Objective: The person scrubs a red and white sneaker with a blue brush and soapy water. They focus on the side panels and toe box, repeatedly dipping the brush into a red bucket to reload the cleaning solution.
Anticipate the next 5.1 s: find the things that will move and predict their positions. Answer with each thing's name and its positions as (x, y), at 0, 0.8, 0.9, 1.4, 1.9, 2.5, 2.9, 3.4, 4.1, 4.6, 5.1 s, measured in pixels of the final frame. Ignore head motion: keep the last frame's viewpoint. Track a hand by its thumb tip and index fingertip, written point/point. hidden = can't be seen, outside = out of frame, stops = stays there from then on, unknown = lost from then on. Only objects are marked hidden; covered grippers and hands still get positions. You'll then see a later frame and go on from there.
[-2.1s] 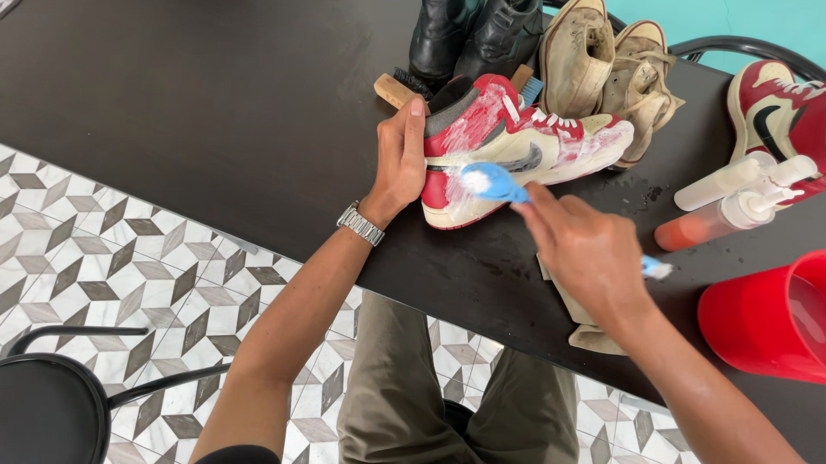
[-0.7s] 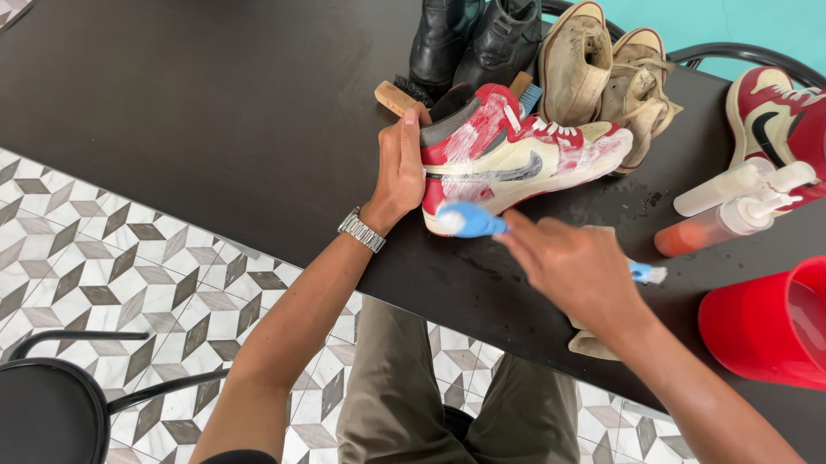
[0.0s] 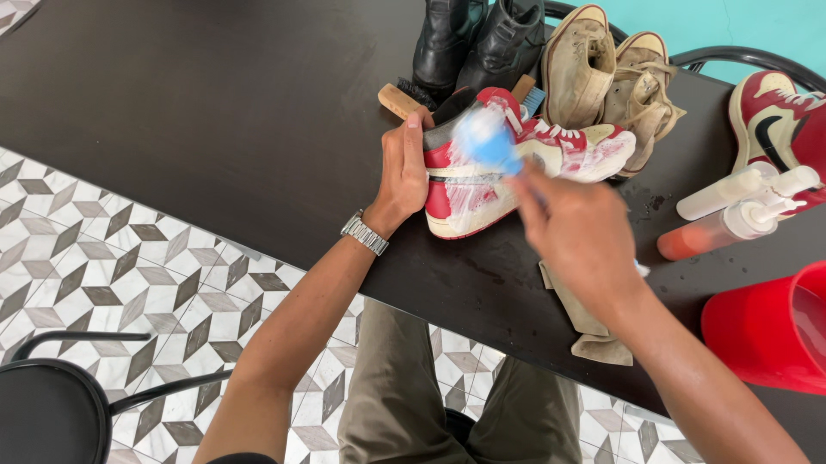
red and white sneaker: (523, 157) (520, 161) (522, 155) (522, 159) (505, 168) (514, 157) (504, 159) (498, 158) (501, 163) (490, 168) (498, 168)
blue long-handled brush: (519, 170) (498, 201) (519, 185) (537, 204) (555, 176) (548, 215) (584, 199) (590, 212) (599, 195) (554, 191) (557, 152)
right hand: (523, 175)/(527, 161) (493, 202)/(496, 189) (498, 206)/(513, 193) (526, 223)/(528, 207) (539, 192)/(543, 177) (542, 222)/(541, 204) (569, 213)/(573, 198) (576, 221)/(579, 209) (597, 194)/(594, 190) (551, 186)/(553, 183) (541, 172)/(542, 164)

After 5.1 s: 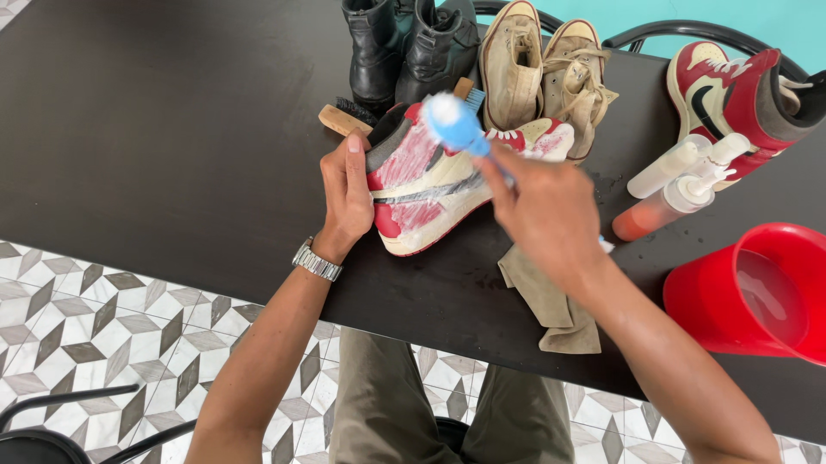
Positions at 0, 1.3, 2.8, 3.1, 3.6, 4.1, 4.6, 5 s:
red and white sneaker: (445, 174) (446, 178) (439, 192) (439, 192) (439, 192) (476, 183) (515, 232) (482, 231)
blue long-handled brush: (488, 155) (585, 210) (819, 315) outside (781, 297) (577, 232) (645, 272) (617, 280)
left hand: (347, 138)/(369, 170) (372, 137)/(367, 172) (753, 276)/(752, 276) (784, 267)/(783, 265) (631, 202)/(608, 197) (464, 215)/(455, 183) (482, 208)/(477, 214) (453, 219)/(449, 217)
right hand: (475, 178)/(476, 168) (583, 220)/(580, 209) outside outside (762, 309)/(767, 326) (578, 244)/(591, 251) (639, 284)/(656, 307) (612, 293)/(623, 311)

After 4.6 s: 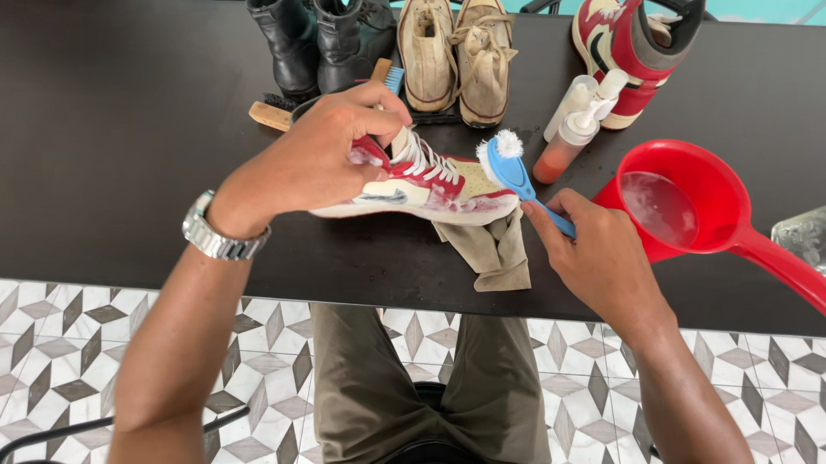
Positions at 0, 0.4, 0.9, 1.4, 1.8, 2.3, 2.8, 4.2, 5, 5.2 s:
red and white sneaker: (407, 180) (385, 187) (393, 194) (393, 192) (392, 183) (372, 143) (410, 164) (408, 141) (415, 147) (419, 152)
blue long-handled brush: (532, 200) (514, 213) (495, 222) (506, 206) (516, 192) (515, 200) (514, 231) (462, 207) (459, 204) (452, 217)
left hand: (368, 162)/(357, 165) (352, 178)/(343, 175) (371, 193)/(316, 163) (368, 218)/(329, 221) (350, 205)/(350, 198) (281, 82)/(301, 100) (416, 83)/(401, 108) (367, 238)/(342, 193) (374, 244)/(350, 185) (375, 245)/(354, 186)
right hand: (525, 210)/(548, 230) (510, 224)/(525, 240) (494, 230)/(503, 229) (497, 215)/(504, 218) (520, 197)/(521, 201) (509, 206)/(513, 217) (512, 236)/(514, 250) (453, 219)/(458, 211) (447, 225)/(452, 222) (447, 233)/(449, 237)

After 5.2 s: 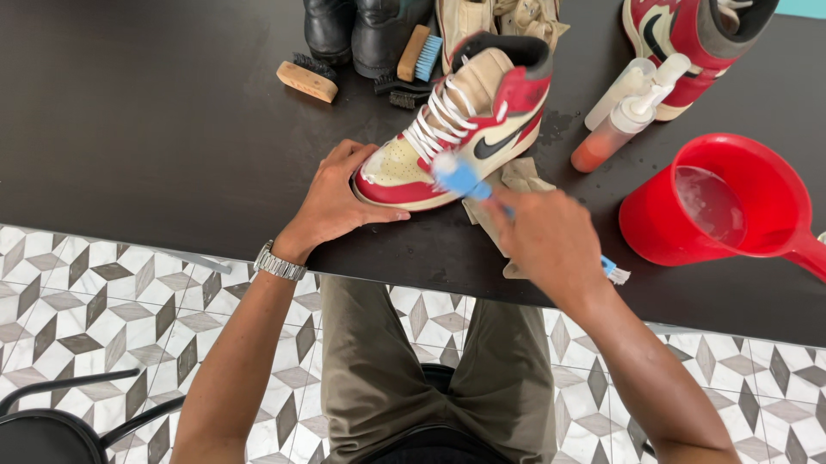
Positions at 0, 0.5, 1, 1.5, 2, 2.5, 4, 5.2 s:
blue long-handled brush: (490, 197) (421, 213) (414, 181) (408, 182) (422, 194) (487, 192) (541, 184) (535, 179)
khaki cloth: (506, 193) (506, 193) (506, 193) (506, 193) (506, 193) (506, 193) (502, 206) (491, 219)
left hand: (406, 220)/(387, 157) (405, 216)/(389, 157) (397, 212)/(378, 160) (403, 212)/(382, 156) (401, 211)/(380, 153) (399, 206)/(382, 149) (482, 200)/(485, 201) (488, 222)/(465, 240)
right hand: (484, 214)/(484, 218) (423, 221)/(425, 214) (417, 199)/(427, 202) (417, 186)/(430, 192) (431, 203)/(435, 200) (479, 207)/(485, 194) (540, 193)/(540, 179) (519, 197)/(508, 204)

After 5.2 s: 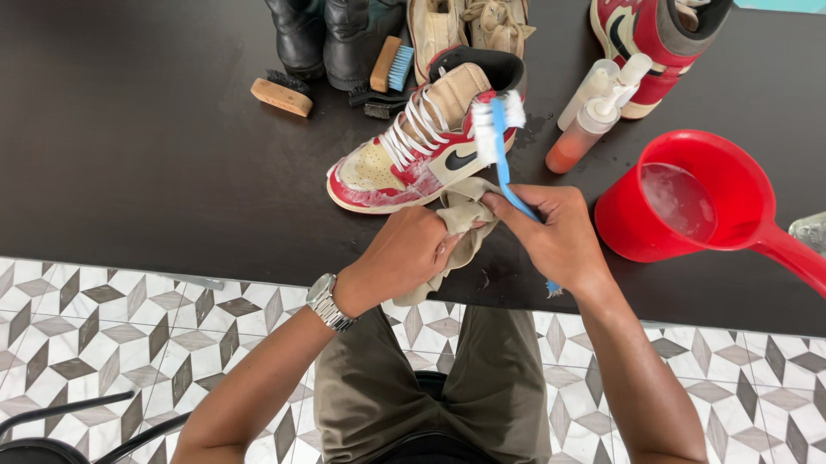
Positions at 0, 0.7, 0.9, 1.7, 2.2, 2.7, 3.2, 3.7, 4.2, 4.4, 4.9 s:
red and white sneaker: (429, 139) (429, 139) (429, 139) (429, 139) (449, 129) (450, 157) (444, 156) (434, 134) (437, 136) stops
blue long-handled brush: (505, 183) (486, 175) (505, 185) (503, 194) (523, 209) (540, 203) (537, 200) (539, 175) (535, 167) (510, 190) (489, 200)
khaki cloth: (461, 226) (355, 158) (320, 123) (325, 138) (305, 144) stops
left hand: (462, 227)/(442, 247) (376, 188)/(379, 179) (310, 143)/(303, 121) (286, 148)/(309, 112) (491, 150)/(470, 104) (487, 107)/(471, 129) (483, 102)/(448, 127) (474, 80)/(466, 104) (448, 73)/(450, 89) (466, 74)/(458, 104) (468, 80)/(442, 112)
right hand: (491, 201)/(480, 210) (470, 196)/(472, 166) (501, 191)/(498, 194) (497, 204)/(501, 211) (529, 223)/(531, 232) (540, 217)/(539, 209) (539, 210)/(545, 198) (530, 193)/(533, 183) (526, 183)/(528, 171) (498, 209)/(500, 192) (489, 214)/(485, 201)

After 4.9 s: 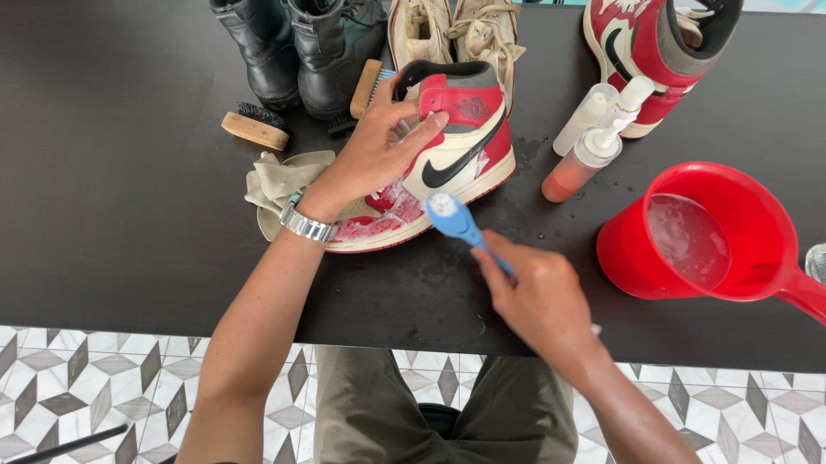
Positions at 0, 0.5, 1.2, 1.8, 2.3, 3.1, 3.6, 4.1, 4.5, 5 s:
red and white sneaker: (423, 165) (412, 170) (415, 167) (422, 165) (422, 160) (420, 167) (419, 163) (413, 159) (427, 172) (455, 177)
blue long-handled brush: (478, 241) (475, 212) (465, 213) (480, 216) (475, 217) (484, 180) (479, 206) (478, 195) (509, 198) (744, 250)
left hand: (447, 118)/(421, 151) (444, 120)/(446, 147) (447, 128)/(419, 157) (432, 126)/(427, 148) (432, 115)/(434, 137) (436, 120)/(426, 146) (417, 115)/(419, 138) (425, 112)/(425, 136) (457, 140)/(447, 134) (677, 207)/(693, 205)
right hand: (478, 257)/(473, 241) (492, 215)/(496, 192) (485, 211)/(489, 192) (487, 231)/(475, 216) (488, 221)/(486, 203) (486, 193)/(486, 175) (491, 210)/(488, 196) (496, 200)/(498, 186) (513, 211)/(512, 194) (753, 259)/(736, 250)

